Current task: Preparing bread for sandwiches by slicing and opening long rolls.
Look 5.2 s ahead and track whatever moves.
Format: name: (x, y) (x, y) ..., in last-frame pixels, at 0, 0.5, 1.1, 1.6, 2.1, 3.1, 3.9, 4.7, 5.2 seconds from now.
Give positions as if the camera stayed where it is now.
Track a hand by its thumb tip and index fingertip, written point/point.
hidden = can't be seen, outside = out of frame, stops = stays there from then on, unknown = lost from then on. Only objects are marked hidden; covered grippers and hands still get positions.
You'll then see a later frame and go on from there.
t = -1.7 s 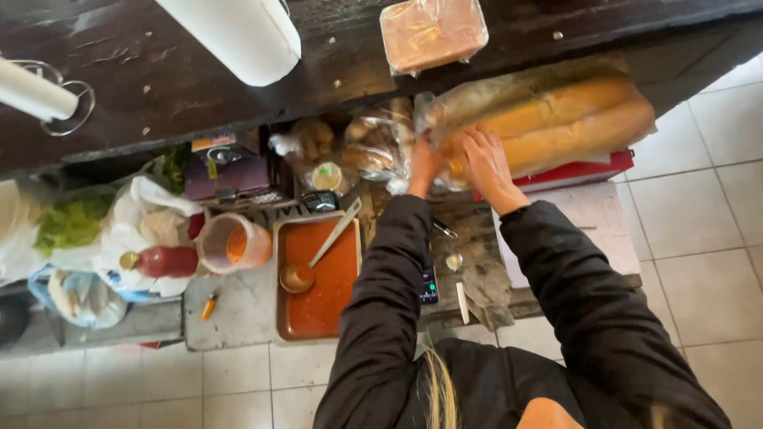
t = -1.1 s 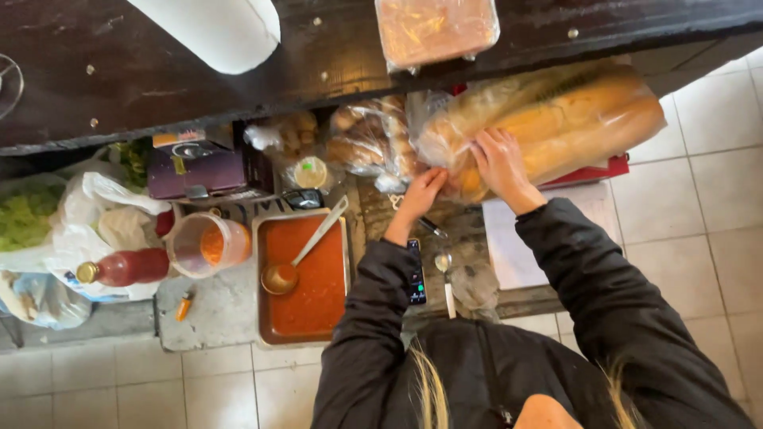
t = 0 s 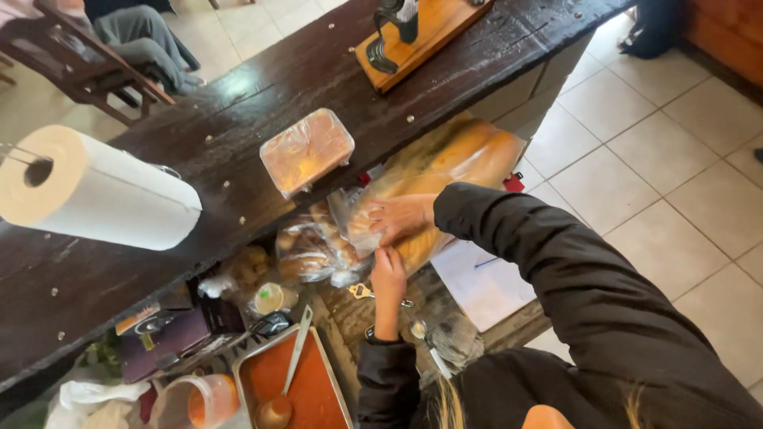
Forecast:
clear plastic bag of bread: (435, 185) (433, 186) (438, 184) (433, 175) (440, 176) (430, 187) (436, 185) (452, 164) (447, 177)
long bread roll: (441, 179) (441, 179) (441, 179) (441, 179) (446, 160) (428, 185) (435, 188) (394, 207) (397, 217)
long bread roll: (471, 185) (471, 185) (471, 185) (471, 185) (467, 182) (451, 209) (464, 216) (411, 244) (420, 250)
left hand: (395, 249)/(389, 247) (379, 254)/(372, 244) (369, 241)/(357, 231) (336, 226)/(339, 229) (349, 240)/(337, 224) (406, 260)/(396, 256) (409, 262)/(406, 268) (336, 280)/(336, 275) (346, 301)/(345, 296)
right hand: (391, 245)/(386, 243) (386, 255)/(373, 252) (371, 242)/(373, 235) (361, 243)/(363, 244) (378, 218)/(371, 201) (483, 163)/(489, 149) (497, 133)/(502, 128) (520, 111)/(521, 109) (522, 146)/(523, 153)

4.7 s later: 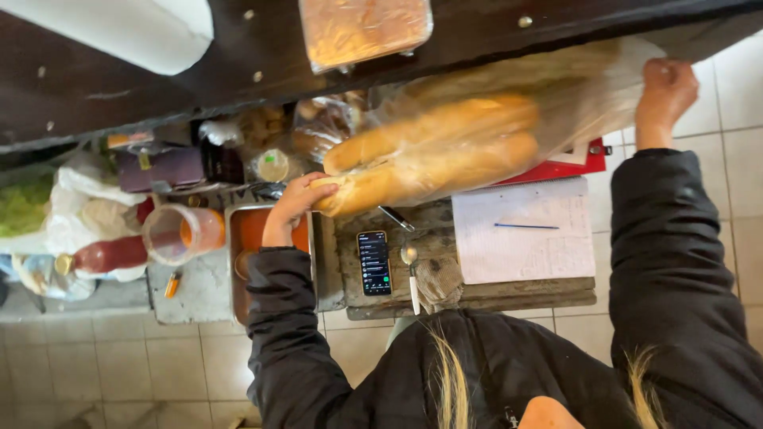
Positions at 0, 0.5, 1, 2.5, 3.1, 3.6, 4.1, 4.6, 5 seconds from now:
clear plastic bag of bread: (525, 101) (510, 121) stops
long bread roll: (429, 131) (424, 143) (418, 141) (364, 233) (338, 334) (445, 404) outside outside outside
long bread roll: (429, 176) (429, 186) (422, 184) (406, 251) (381, 340) (480, 405) outside outside outside
left hand: (333, 188)/(336, 180) (337, 210)/(339, 201) (340, 204)/(343, 185) (348, 226)/(365, 208) (333, 325)/(336, 286) (421, 397)/(439, 346) outside outside outside
right hand: (656, 66)/(658, 63) (624, 124)/(618, 132) (390, 207)/(380, 189) (424, 247)/(404, 229) (384, 312)/(368, 302) outside/(495, 414) outside outside outside

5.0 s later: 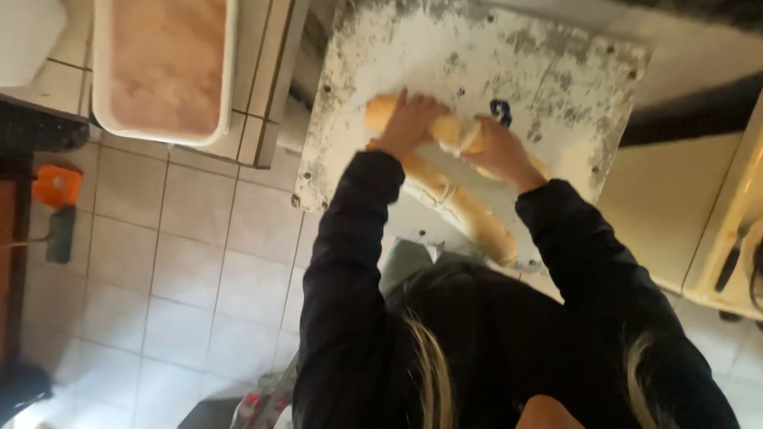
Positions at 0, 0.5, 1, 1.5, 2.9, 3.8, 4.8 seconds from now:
long bread roll: (447, 200) (447, 200) (375, 162) (385, 191) hidden hidden hidden
long bread roll: (455, 133) (410, 110) (397, 108) (397, 108) hidden hidden hidden
left hand: (432, 145)/(447, 114) (439, 137)/(452, 85) (397, 182)/(403, 143) (406, 270)/(396, 253) outside outside outside
right hand: (463, 157)/(477, 116) (484, 151)/(510, 105) (495, 221)/(501, 179) (460, 210)/(458, 178) outside outside outside

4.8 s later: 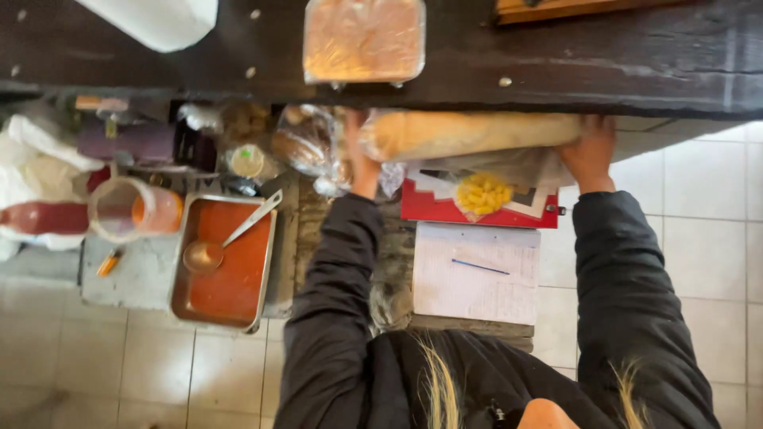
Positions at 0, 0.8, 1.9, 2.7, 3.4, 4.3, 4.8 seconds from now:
left hand: (354, 119)/(367, 121) (452, 190)/(445, 181) outside/(112, 428) outside outside outside outside
right hand: (551, 139)/(582, 105) (499, 159)/(509, 123) (82, 401)/(86, 393) outside outside outside outside

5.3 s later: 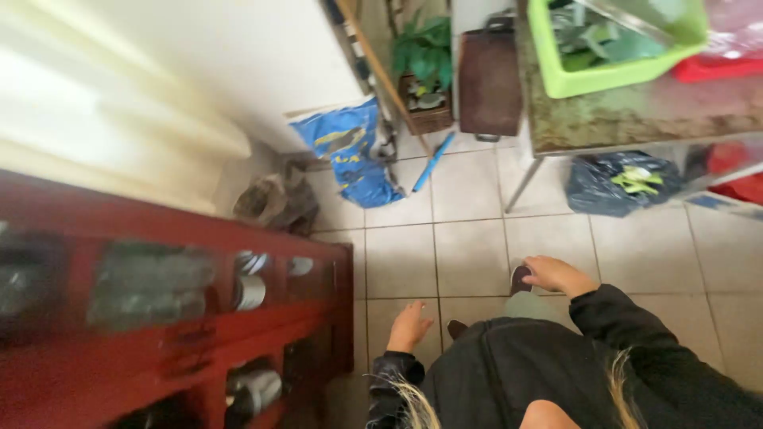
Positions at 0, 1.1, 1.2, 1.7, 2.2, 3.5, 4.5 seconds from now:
steel pot lid: (626, 18) (594, 22) (596, 24) (596, 24) (596, 24) outside outside
left hand: (429, 321)/(423, 305) outside outside outside outside outside outside
right hand: (523, 281)/(520, 266) (709, 222)/(694, 218) outside outside (536, 239)/(535, 242) (617, 65)/(606, 68) (552, 66)/(563, 63)

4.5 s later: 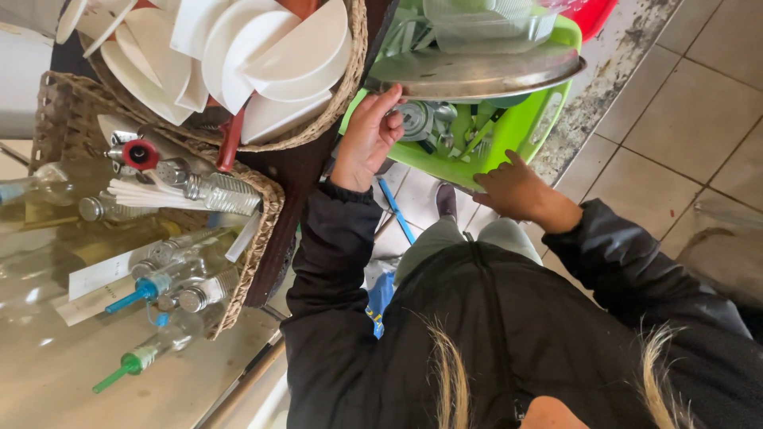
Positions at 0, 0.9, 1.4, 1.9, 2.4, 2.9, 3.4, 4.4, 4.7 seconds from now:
steel pot lid: (475, 74) (466, 72) (450, 94) (510, 114) (510, 114) hidden hidden hidden hidden
black-handled knife: (485, 129) (584, 167) (661, 197) outside outside outside outside outside outside
left hand: (394, 90)/(395, 96) (390, 93)/(394, 97) (379, 127)/(384, 137) (580, 174)/(555, 159) outside outside outside outside unknown
right hand: (478, 197)/(477, 175) (483, 134)/(485, 131) (677, 216)/(682, 206) outside outside outside outside outside outside

